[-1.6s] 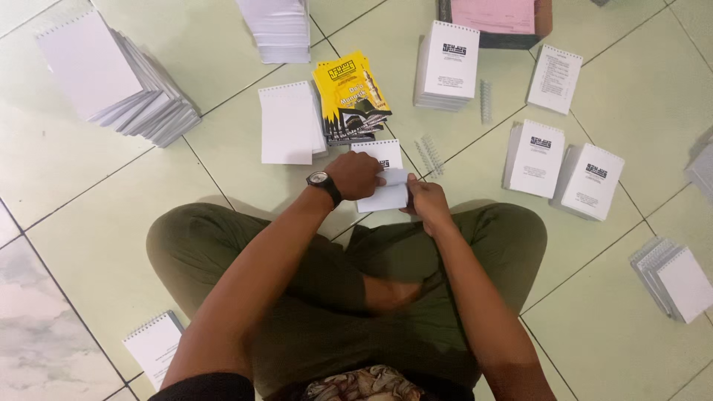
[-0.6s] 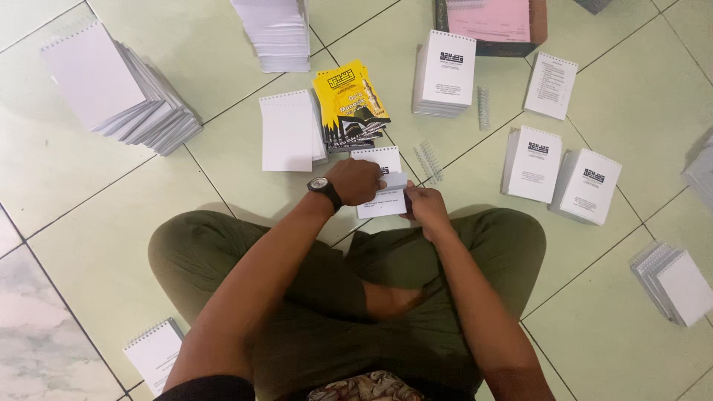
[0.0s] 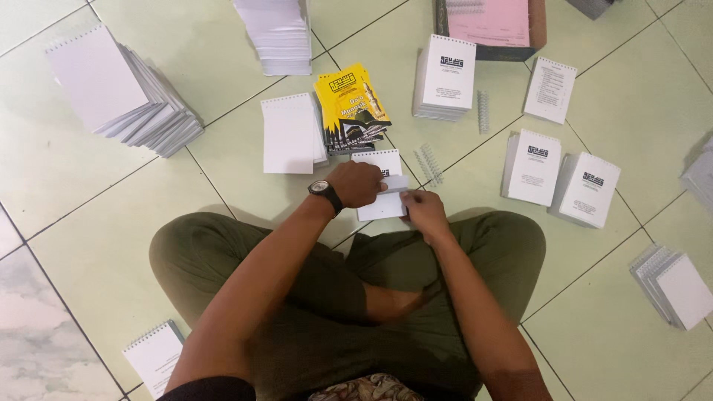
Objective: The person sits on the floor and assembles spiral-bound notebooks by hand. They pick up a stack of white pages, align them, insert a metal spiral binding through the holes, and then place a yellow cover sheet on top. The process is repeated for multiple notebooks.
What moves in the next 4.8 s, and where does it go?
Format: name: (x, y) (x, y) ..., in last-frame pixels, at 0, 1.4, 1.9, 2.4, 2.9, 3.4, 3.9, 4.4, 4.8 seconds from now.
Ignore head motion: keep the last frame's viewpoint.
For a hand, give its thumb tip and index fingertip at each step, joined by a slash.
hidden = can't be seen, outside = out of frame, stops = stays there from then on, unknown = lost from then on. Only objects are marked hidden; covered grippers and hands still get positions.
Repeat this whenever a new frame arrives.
stack of white printed pages: (380, 182) (380, 181) (380, 182) (379, 182) (380, 181) (381, 184) (384, 184) (399, 171) (392, 183)
left hand: (384, 183)/(373, 185) (386, 185)/(378, 181) (386, 185)/(377, 182) (387, 186)/(374, 185) (387, 186)/(377, 184) (378, 223)/(372, 200) (372, 184)/(356, 182) (352, 175)/(367, 181) (371, 179)/(377, 166)
right hand: (403, 192)/(404, 195) (403, 197)/(402, 196) (408, 200)/(408, 194) (401, 202)/(406, 197) (406, 200)/(408, 191) (398, 189)/(407, 186) (403, 193)/(411, 183) (416, 186)/(417, 173) (405, 199)/(412, 175)

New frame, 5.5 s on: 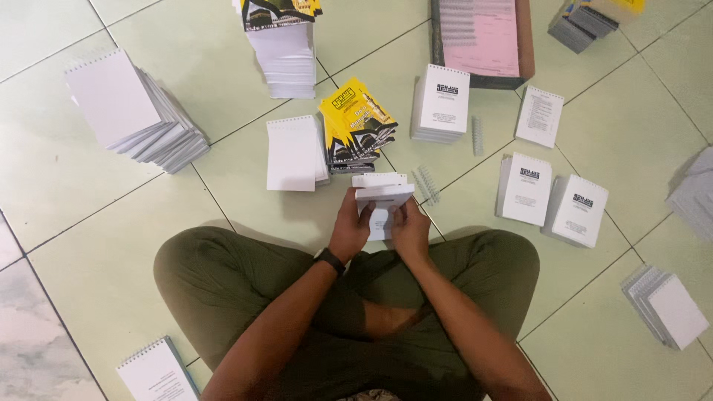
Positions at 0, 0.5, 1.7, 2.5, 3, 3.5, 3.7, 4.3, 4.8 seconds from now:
stack of white printed pages: (384, 196) (324, 164) (258, 128) (149, 111) (144, 114) (164, 120) (214, 121) (314, 206) (303, 199)
yellow cover sheet: (359, 117) (359, 117) (282, 108) (123, 91) (121, 98) (154, 107) (168, 103) hidden hidden
blank white punched cover sheet: (291, 154) (291, 154) hidden (285, 161) (276, 157) (307, 102) (261, 122) (308, 210) hidden
left hand: (367, 201)/(369, 185) (324, 178)/(308, 157) (261, 130)/(253, 124) (178, 109)/(168, 109) (175, 112)/(165, 112) (192, 119)/(184, 120) (239, 120)/(235, 120) (299, 211)/(293, 197) (287, 190)/(283, 191)
right hand: (397, 208)/(399, 194) (385, 210)/(413, 183) (328, 128)/(337, 115) (305, 187)/(310, 187) (303, 173)/(315, 172) (336, 143)/(329, 150) (304, 144)/(317, 153) (324, 218)/(330, 208) (316, 219)/(319, 196)

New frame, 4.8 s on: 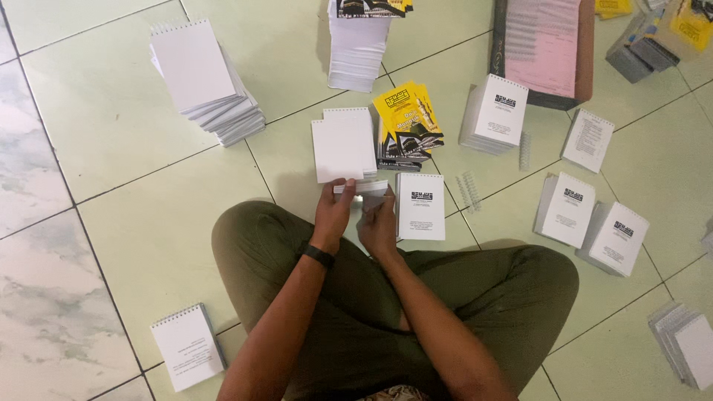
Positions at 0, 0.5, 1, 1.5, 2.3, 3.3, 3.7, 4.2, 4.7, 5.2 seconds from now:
stack of white printed pages: (362, 189) (363, 187) (367, 188) (387, 179) (373, 137) (402, 173) (407, 197) (402, 199) (402, 213) (403, 219)
blank white punched cover sheet: hidden hidden hidden (387, 179) (373, 137) (402, 173) (407, 197) (402, 199) (402, 213) (403, 219)
metal spiral binding: (465, 193) (465, 193) (465, 193) (465, 193) hidden (490, 172) (488, 193) (470, 195) (437, 188) (438, 198)
left hand: (354, 178)/(343, 179) (351, 177)/(348, 180) (360, 179)/(352, 190) (391, 168)/(361, 148) (373, 125)/(362, 120) (406, 165)/(400, 152) (413, 188)/(415, 170) (411, 189)/(410, 174) (416, 204)/(417, 193) (416, 207)/(416, 194)
right hand: (370, 210)/(377, 189) (381, 194)/(378, 187) (375, 203)/(378, 203) (400, 202)/(404, 188) (484, 183)/(499, 181) (488, 177)/(494, 169) (485, 191)/(498, 175) (462, 204)/(470, 200) (438, 194)/(446, 177) (429, 200)/(437, 186)

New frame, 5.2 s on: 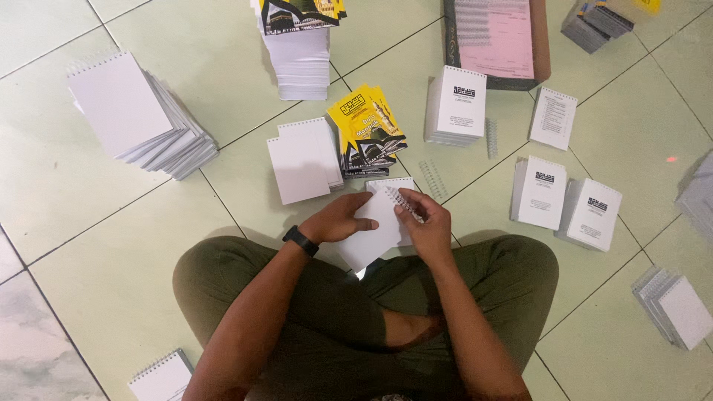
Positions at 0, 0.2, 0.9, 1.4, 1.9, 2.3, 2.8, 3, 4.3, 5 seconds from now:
metal spiral binding: (404, 204) (403, 206) (404, 213) (407, 224) (406, 223) (407, 220) (410, 217) (412, 212) (403, 208) (399, 205)
left hand: (381, 219)/(382, 204) (386, 226)/(387, 204) (382, 231)/(389, 208) (387, 237)/(390, 210) (389, 236)/(389, 206) (388, 233)/(385, 203) (387, 236)/(388, 210) (389, 231)/(384, 200) (386, 225)/(379, 193) (377, 219)/(372, 186)
right hand: (396, 207)/(401, 192) (395, 216)/(402, 195) (392, 219)/(394, 205) (394, 211)/(391, 210) (399, 211)/(395, 210) (396, 205)/(392, 210) (400, 208)/(406, 214) (400, 208)/(406, 211) (406, 209)/(406, 219) (409, 207)/(407, 217)

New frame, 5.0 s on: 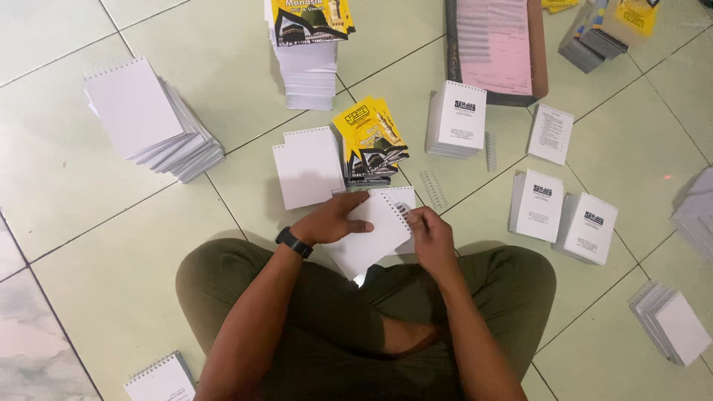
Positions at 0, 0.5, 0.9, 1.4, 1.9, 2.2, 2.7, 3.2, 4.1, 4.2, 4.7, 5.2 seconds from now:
stack of white printed pages: (369, 235) (370, 231) (370, 233) (371, 238) (373, 239) (374, 234) (374, 233) (379, 241) (401, 218) (400, 217) (392, 215) (390, 217)
blank white punched cover sheet: (369, 235) (370, 231) (370, 233) (371, 238) (373, 239) (374, 234) (374, 233) (379, 241) (401, 218) (400, 217) (392, 215) (390, 217)
metal spiral binding: (401, 212) (406, 209) (409, 208) (409, 216) (411, 220) (409, 214) (412, 214) (410, 216) (429, 234) (427, 236) (423, 243) (418, 242)
left hand: (379, 225)/(375, 193) (383, 222)/(380, 196) (381, 222)/(380, 199) (382, 230)/(382, 207) (383, 231)/(383, 202) (382, 227)/(381, 195) (385, 224)/(380, 195) (385, 235)/(396, 206) (395, 223)/(410, 223) (393, 224)/(406, 223) (387, 229)/(399, 225) (387, 218)/(400, 219)
right hand: (411, 214)/(409, 224) (405, 214)/(411, 221) (409, 217)/(416, 219) (405, 218)/(413, 213) (398, 221)/(410, 220) (409, 220)/(415, 219) (404, 224)/(418, 221) (402, 220)/(409, 206) (424, 241)/(425, 244) (425, 234)/(430, 239) (423, 240)/(427, 245) (422, 232)/(420, 217)

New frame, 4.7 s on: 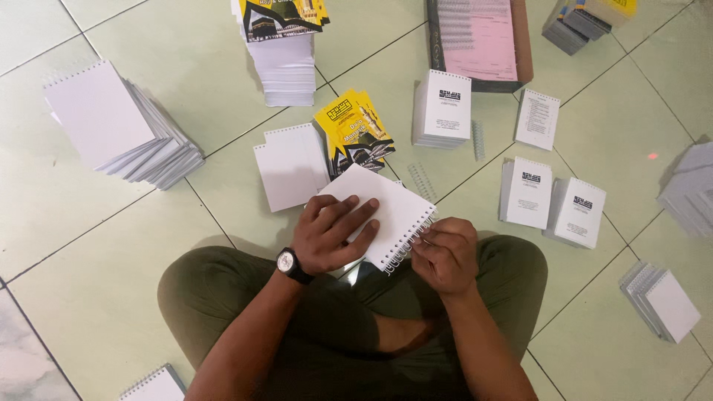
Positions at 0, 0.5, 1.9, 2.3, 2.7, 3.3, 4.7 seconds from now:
stack of white printed pages: (377, 216) (374, 218) (360, 238) (347, 226) (293, 175) (90, 111) (97, 112)
blank white punched cover sheet: (377, 216) (374, 218) (360, 238) (347, 226) (293, 175) (90, 111) (97, 112)
metal spiral binding: (410, 242) (404, 243) (391, 207) (383, 197) (292, 123) (54, 72) (65, 75)
left hand: (371, 231)/(383, 227) (371, 220)/(384, 221) (361, 236)/(367, 199) (346, 222)/(340, 184) (274, 174)/(246, 148) (96, 112)/(20, 108) (375, 262)/(369, 222)
right hand: (410, 239)/(415, 243) (408, 231)/(405, 217) (379, 212)/(387, 213) (369, 210)/(385, 210) (368, 188)/(370, 167) (417, 209)/(419, 203) (385, 210)/(409, 205)

